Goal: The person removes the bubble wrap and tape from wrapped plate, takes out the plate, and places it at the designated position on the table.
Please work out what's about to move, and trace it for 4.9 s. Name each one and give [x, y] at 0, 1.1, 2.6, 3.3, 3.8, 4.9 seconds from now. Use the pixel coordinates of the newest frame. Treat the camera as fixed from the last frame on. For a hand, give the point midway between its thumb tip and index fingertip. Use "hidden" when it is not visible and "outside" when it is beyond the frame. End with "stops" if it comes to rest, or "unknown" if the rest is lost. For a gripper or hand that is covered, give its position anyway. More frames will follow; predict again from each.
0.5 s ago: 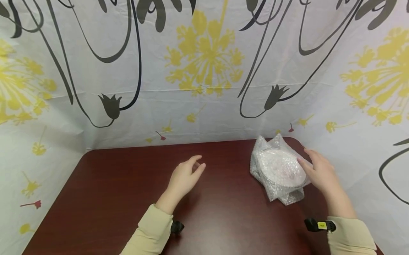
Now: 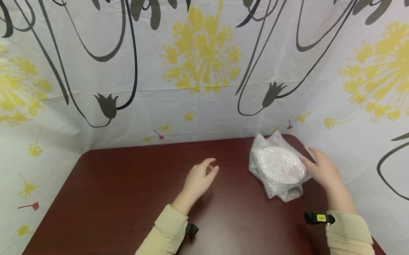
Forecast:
left hand: [221, 163] [243, 166] [257, 167] [261, 168] [264, 169] [265, 173]
right hand: [309, 151] [308, 155] [304, 157] stops

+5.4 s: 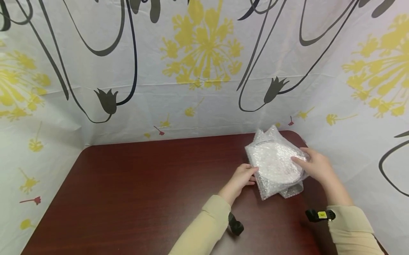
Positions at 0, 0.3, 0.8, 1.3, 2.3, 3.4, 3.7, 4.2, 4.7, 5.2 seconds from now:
white plate with red characters: [277, 162] [273, 162] [266, 162] [258, 164] [238, 172] [218, 180] [214, 181] stops
clear bubble wrap sheet: [275, 162] [272, 162] [265, 162] [257, 164] [238, 172] [218, 180] [214, 181] stops
left hand: [260, 168] [256, 169] [249, 168] [240, 169] [220, 176] [199, 185] [196, 185] stops
right hand: [300, 152] [296, 153] [291, 154] [285, 157] [266, 166] [245, 175] [240, 177] stops

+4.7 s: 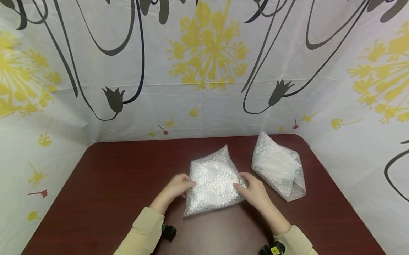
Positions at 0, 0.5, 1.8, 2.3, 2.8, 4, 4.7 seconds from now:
right hand: [241, 179] [241, 179] [228, 170] [224, 172] [224, 175] stops

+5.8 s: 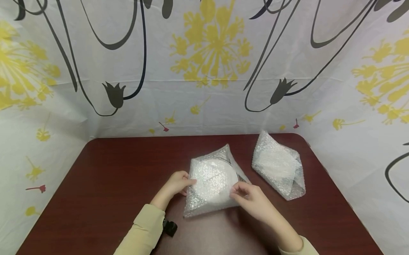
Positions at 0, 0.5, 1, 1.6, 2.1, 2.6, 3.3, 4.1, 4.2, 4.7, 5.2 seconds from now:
clear bubble wrap sheet: [216, 182] [219, 183] [220, 186] [221, 191] stops
right hand: [234, 195] [238, 214] [242, 223] [248, 227] [244, 215] [248, 206] stops

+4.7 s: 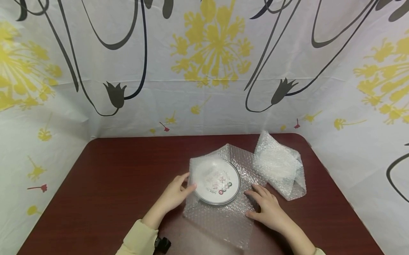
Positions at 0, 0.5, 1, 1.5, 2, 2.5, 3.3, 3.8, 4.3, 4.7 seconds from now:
clear bubble wrap sheet: [222, 191] [221, 191] [219, 191] [216, 190] [214, 190] stops
left hand: [197, 178] [196, 183] [189, 181] [176, 179] [165, 177] [151, 175] [149, 175] [155, 179] [159, 180] [160, 180]

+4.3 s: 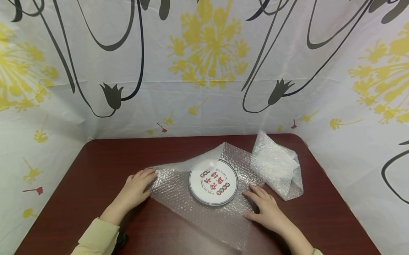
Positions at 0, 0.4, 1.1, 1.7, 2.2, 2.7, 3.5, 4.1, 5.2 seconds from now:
left hand: [157, 181] [158, 181] [158, 180] [162, 178] [163, 179] [163, 179] [170, 181] [181, 175] [191, 179]

